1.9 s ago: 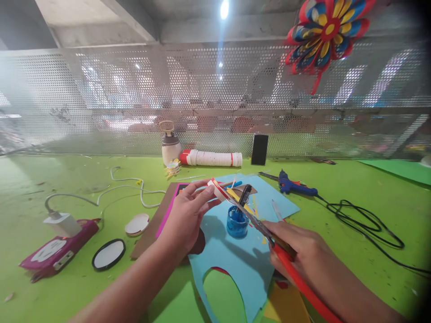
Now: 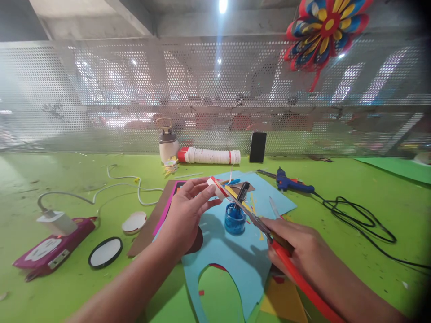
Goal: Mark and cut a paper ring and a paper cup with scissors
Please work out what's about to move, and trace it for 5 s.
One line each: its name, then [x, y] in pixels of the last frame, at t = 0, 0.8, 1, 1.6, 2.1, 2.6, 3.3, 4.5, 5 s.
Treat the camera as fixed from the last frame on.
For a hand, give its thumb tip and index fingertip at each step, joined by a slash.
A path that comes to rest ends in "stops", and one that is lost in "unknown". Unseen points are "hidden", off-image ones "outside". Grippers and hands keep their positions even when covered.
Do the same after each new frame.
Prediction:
right hand: [275, 247]/[259, 246] [275, 248]/[258, 245] [276, 248]/[257, 245] [275, 249]/[257, 244] [275, 249]/[258, 245] [274, 250]/[252, 241] [275, 253]/[247, 237] stops

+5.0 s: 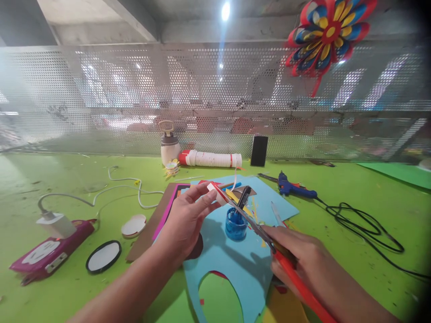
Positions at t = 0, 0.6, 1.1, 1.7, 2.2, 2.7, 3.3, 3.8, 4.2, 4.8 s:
right hand: [279, 261]/[251, 244] [279, 261]/[255, 252] [278, 257]/[252, 244] [280, 261]/[250, 241] [277, 257]/[249, 236] [280, 258]/[250, 235] [279, 257]/[251, 239] [280, 258]/[253, 242] [278, 257]/[248, 235] [278, 258]/[248, 241]

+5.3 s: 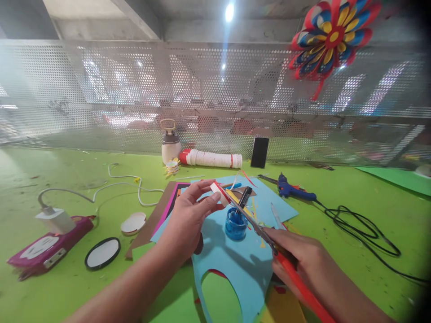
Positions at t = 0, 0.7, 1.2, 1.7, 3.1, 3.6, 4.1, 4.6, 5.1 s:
left hand: [223, 190]/[218, 182] [219, 188]/[216, 184] [220, 187]/[216, 184] [224, 189]/[217, 183] [220, 187]/[221, 185] [223, 189]/[219, 182] [224, 188]/[219, 182] [223, 189]/[219, 183] [224, 193]/[211, 176]

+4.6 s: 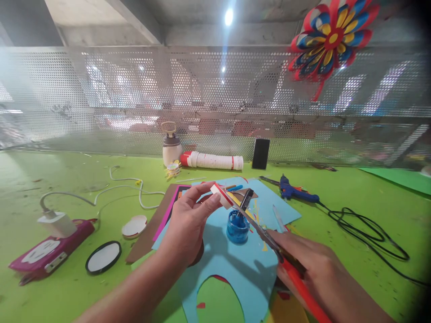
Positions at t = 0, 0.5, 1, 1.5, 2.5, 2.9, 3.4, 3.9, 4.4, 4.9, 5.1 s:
scissors with red and yellow handles: [277, 249] [279, 250] [282, 250] [282, 251] [280, 248] [280, 248] [281, 248] [305, 206] [295, 231] [296, 244] [296, 244]
white paper cup base with red rim: [221, 196] [220, 195] [221, 194] [221, 195] [223, 197] [222, 196] [223, 196] [217, 195] [212, 191] stops
left hand: [224, 192]/[220, 186] [225, 196]/[212, 178] [226, 197]/[215, 178] [227, 198]/[215, 179] [229, 199]/[215, 179] [228, 199]/[214, 177] [227, 200]/[212, 177] [207, 188]/[214, 180] [204, 178]/[217, 180] [207, 178]/[214, 187] [209, 181]/[217, 190]
right hand: [281, 262]/[254, 245] [283, 262]/[256, 242] [283, 259]/[258, 243] [281, 259]/[256, 241] [279, 257]/[256, 241] [280, 257]/[257, 237] [280, 256]/[257, 242] [287, 207]/[287, 199] [286, 227]/[287, 220] [287, 221]/[285, 211] [258, 211]/[259, 204]

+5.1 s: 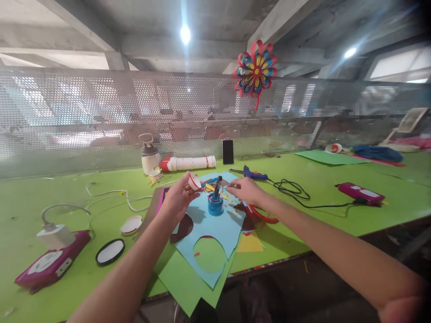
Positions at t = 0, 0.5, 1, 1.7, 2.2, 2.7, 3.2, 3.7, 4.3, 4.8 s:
scissors with red and yellow handles: [247, 204] [247, 204] [247, 204] [251, 196] [256, 170] [246, 187] [245, 197] stops
left hand: [190, 174]/[197, 179] [189, 173]/[195, 179] [195, 176]/[202, 179] [191, 170]/[204, 169] [195, 180]/[198, 167] [197, 183]/[196, 169] [201, 185]/[201, 168] [202, 186]/[203, 172] [203, 186]/[204, 173] [203, 189]/[200, 170]
right hand: [228, 191]/[229, 187] [239, 188]/[240, 188] unknown

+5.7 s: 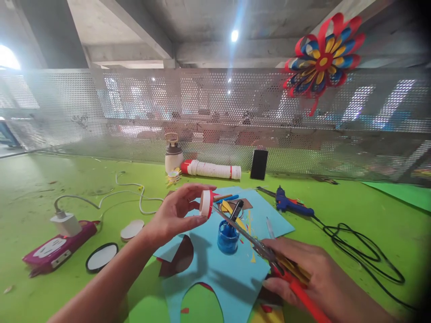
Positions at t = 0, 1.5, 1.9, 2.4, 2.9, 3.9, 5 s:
left hand: [208, 219]/[210, 192] [207, 208]/[202, 179] [206, 213]/[205, 191] [215, 213]/[207, 189] [211, 215]/[215, 192] [210, 217]/[212, 190] [210, 217]/[219, 198]
right hand: [262, 281]/[253, 260] [260, 263]/[255, 251] [260, 264]/[256, 255] [258, 267]/[254, 253] [267, 279]/[252, 267] [258, 278]/[252, 271] [258, 280]/[257, 282]

